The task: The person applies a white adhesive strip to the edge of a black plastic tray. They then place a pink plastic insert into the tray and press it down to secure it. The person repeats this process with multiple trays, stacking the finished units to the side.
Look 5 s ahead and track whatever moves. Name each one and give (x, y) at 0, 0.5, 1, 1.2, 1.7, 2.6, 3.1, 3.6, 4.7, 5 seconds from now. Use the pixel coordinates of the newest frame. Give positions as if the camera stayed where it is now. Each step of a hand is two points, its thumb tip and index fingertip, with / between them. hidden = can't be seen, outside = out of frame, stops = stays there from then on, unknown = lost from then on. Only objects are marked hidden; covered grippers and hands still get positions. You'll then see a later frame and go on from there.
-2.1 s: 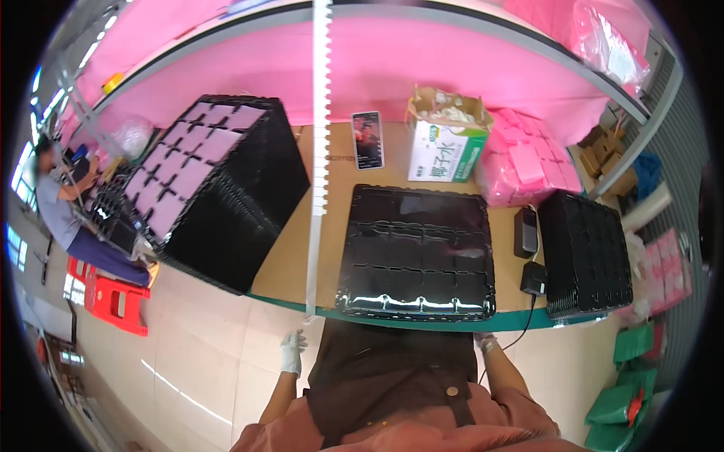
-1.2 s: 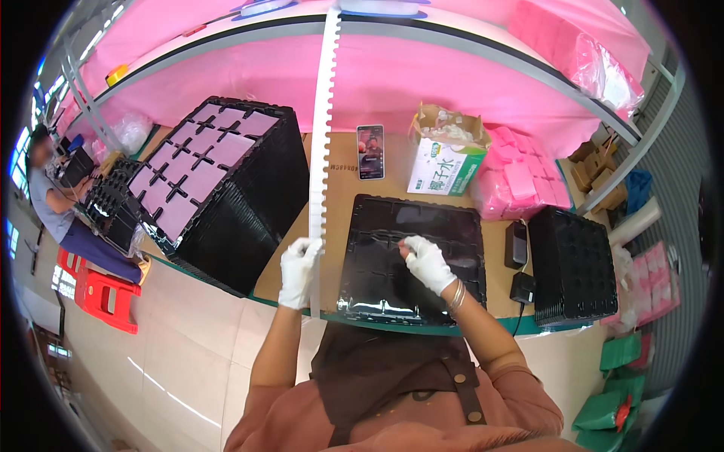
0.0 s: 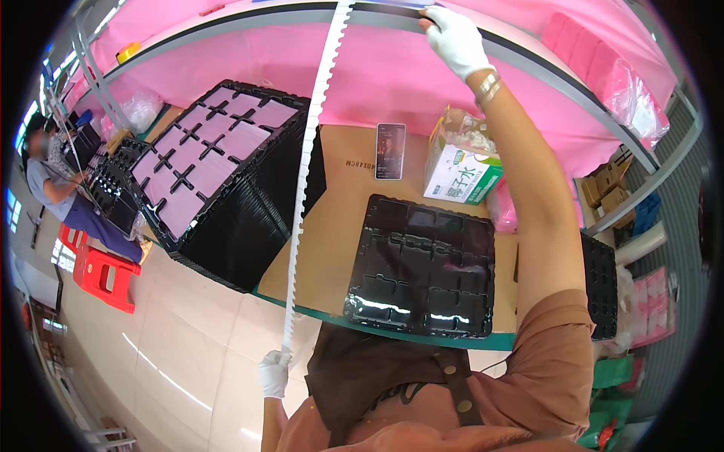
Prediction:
white adhesive tab strip: (303, 181) (334, 163) (330, 168) (336, 163) (335, 162) (332, 178) (335, 192) (330, 184) (325, 173) (336, 175)
left hand: (288, 355)/(288, 359) (323, 280)/(324, 271) (344, 276)/(349, 269) (330, 272)/(333, 266) (347, 282)/(349, 284) (334, 279)/(340, 277) (338, 282)/(345, 284) (347, 288)/(354, 284) (347, 279)/(351, 279) (359, 281)/(366, 276)
right hand: (424, 23)/(424, 17) (357, 278)/(353, 272) (359, 287)/(360, 283) (375, 260)/(376, 258) (385, 217)/(392, 214) (360, 295)/(362, 291) (372, 295)/(380, 289) (357, 293)/(359, 290) (482, 240)/(486, 234) (420, 266)/(423, 260)

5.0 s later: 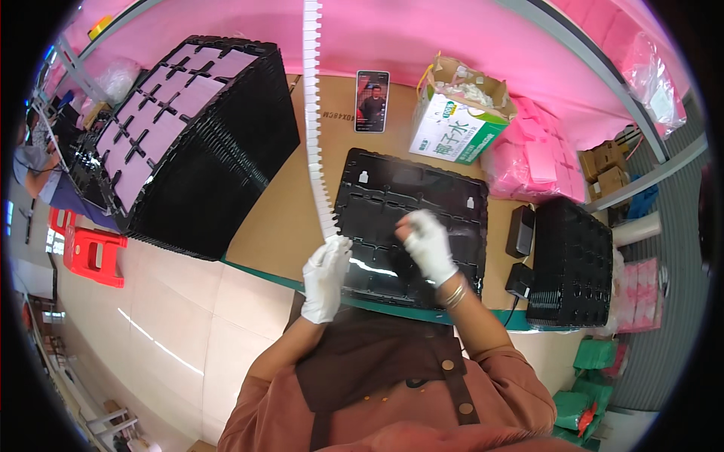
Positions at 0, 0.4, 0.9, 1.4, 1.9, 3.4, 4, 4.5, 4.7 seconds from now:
white adhesive tab strip: (312, 127) (303, 128) (301, 131) (302, 127) (304, 126) (302, 106) (304, 110) (302, 114) (303, 116)
left hand: (333, 246)/(341, 240) (336, 251)/(344, 246) (315, 243)/(322, 243) (316, 246)/(320, 243) (317, 246)/(322, 244) (318, 247)/(323, 244) (322, 251)/(326, 251) stops
right hand: (403, 230)/(406, 224) (350, 258)/(352, 256) (474, 278)/(474, 276) (466, 289)/(472, 282) (466, 287)/(470, 282) (516, 127)/(515, 127) (482, 194)/(475, 188) (473, 203)/(472, 200) (476, 204)/(474, 202)

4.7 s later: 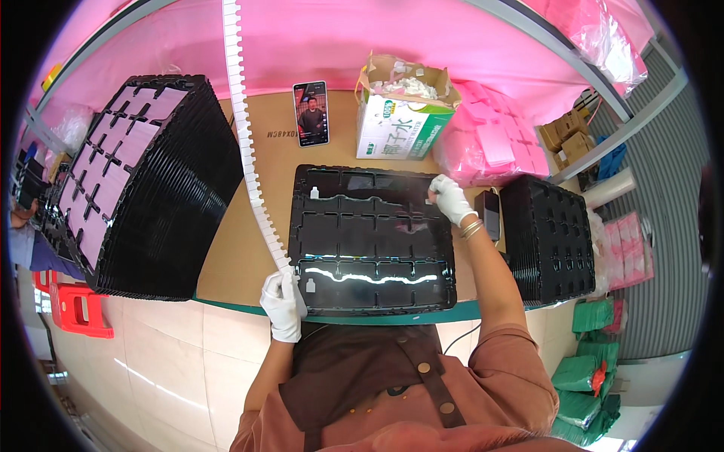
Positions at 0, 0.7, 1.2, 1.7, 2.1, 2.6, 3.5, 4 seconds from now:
white adhesive tab strip: (244, 141) (246, 140) (248, 146) (248, 152) (247, 151) (247, 150) (251, 172) (249, 177)
right hand: (436, 197)/(433, 196) (393, 117)/(386, 110) (327, 189)/(323, 188) (329, 186)/(325, 183) (327, 184)/(324, 186) (389, 98)/(383, 94) (325, 280)/(322, 278) (324, 276)/(322, 274)

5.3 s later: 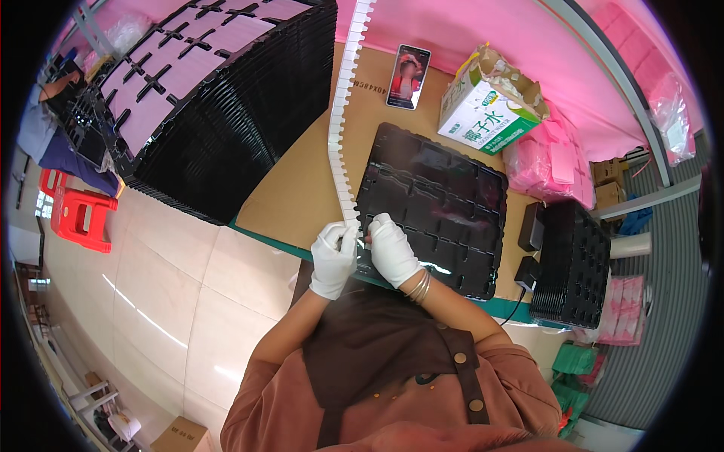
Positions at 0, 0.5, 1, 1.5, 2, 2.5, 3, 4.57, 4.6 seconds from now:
white adhesive tab strip: (337, 118) (330, 120) (328, 120) (326, 123) (381, 57) (336, 58) (406, 28) (487, 49) (487, 49)
pink slotted insert sheet: (558, 153) (558, 153) (558, 153) (558, 153) (558, 153) (558, 153) (561, 153) (472, 209) (466, 209)
left hand: (354, 237)/(356, 227) (355, 234)/(356, 230) (355, 233)/(355, 229) (356, 232)/(355, 233) (328, 224)/(335, 223) (244, 238)/(243, 235) (321, 203)/(316, 189) (444, 199)/(436, 202) (432, 194)/(424, 199)
right hand: (374, 238)/(374, 235) (379, 241)/(375, 238) (375, 237)/(376, 236) (382, 245)/(377, 243) (513, 84)/(507, 77) (581, 157)/(580, 149) (543, 171)/(544, 164) (468, 236)/(465, 233) (476, 235)/(473, 232)

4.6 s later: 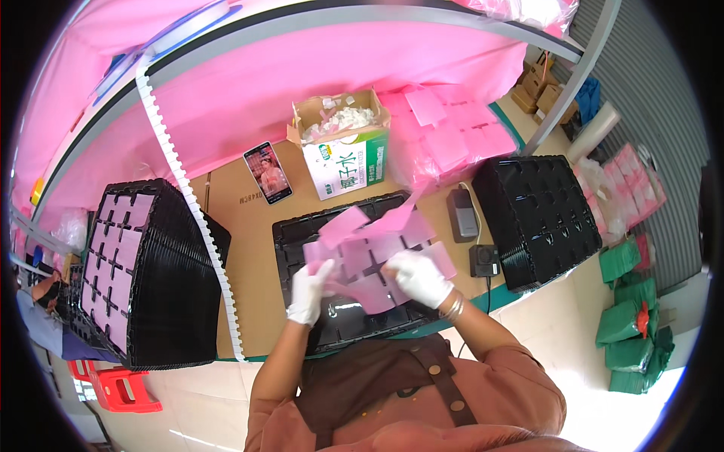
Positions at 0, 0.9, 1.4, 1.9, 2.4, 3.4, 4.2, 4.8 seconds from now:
black plastic tray: (353, 277) (353, 277) (353, 277) (353, 277) (353, 277) (359, 273) (353, 276) (199, 282)
pink slotted insert sheet: (377, 251) (354, 261) (362, 268) (361, 269) (360, 270) (361, 273) (353, 274) (200, 281)
left hand: (333, 262)/(335, 266) (304, 277)/(286, 257) (308, 282)/(294, 268) (308, 282)/(293, 267) (277, 292)/(261, 281) (324, 351)/(313, 323) (299, 334)/(280, 331) (171, 403)/(144, 380)
right hand: (397, 269)/(392, 268) (405, 243)/(419, 239) (424, 259)/(433, 260) (424, 260)/(432, 262) (436, 253)/(443, 254) (436, 281)/(439, 278) (439, 268)/(443, 260) (596, 246)/(605, 250)

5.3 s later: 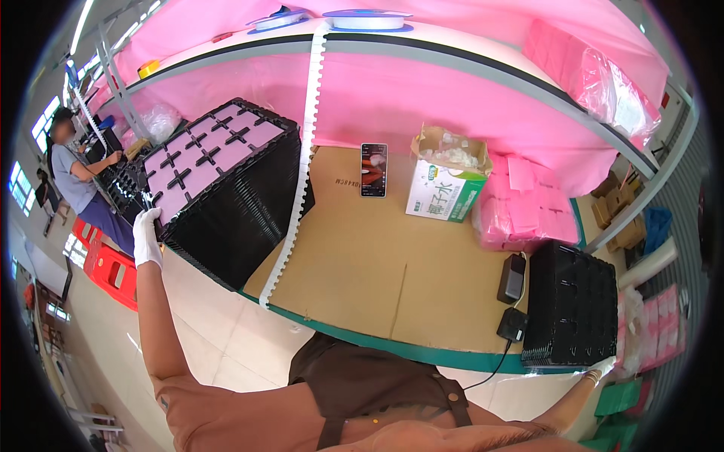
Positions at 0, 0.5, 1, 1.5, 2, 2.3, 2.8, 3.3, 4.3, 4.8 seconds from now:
black plastic tray: (581, 303) (581, 303) (578, 310) (587, 307) (541, 295) (406, 289) (404, 282) (404, 281) (411, 281) (411, 281)
left hand: (153, 207)/(153, 213) (149, 218)/(150, 216) (202, 201)/(180, 187) (545, 309)/(542, 314) (462, 335)/(456, 295) (327, 320)/(330, 297) (318, 303)/(311, 295) (352, 338)/(349, 310) (490, 228)/(500, 224) (500, 229)/(498, 228)
right hand: (619, 356)/(609, 361) (627, 346)/(618, 351) (633, 346)/(622, 344) (638, 345)/(626, 342) (582, 400)/(589, 376) (493, 344)/(502, 320) (495, 300)/(504, 291) (508, 245)/(510, 235) (494, 237)/(492, 228) (499, 236)/(501, 233)

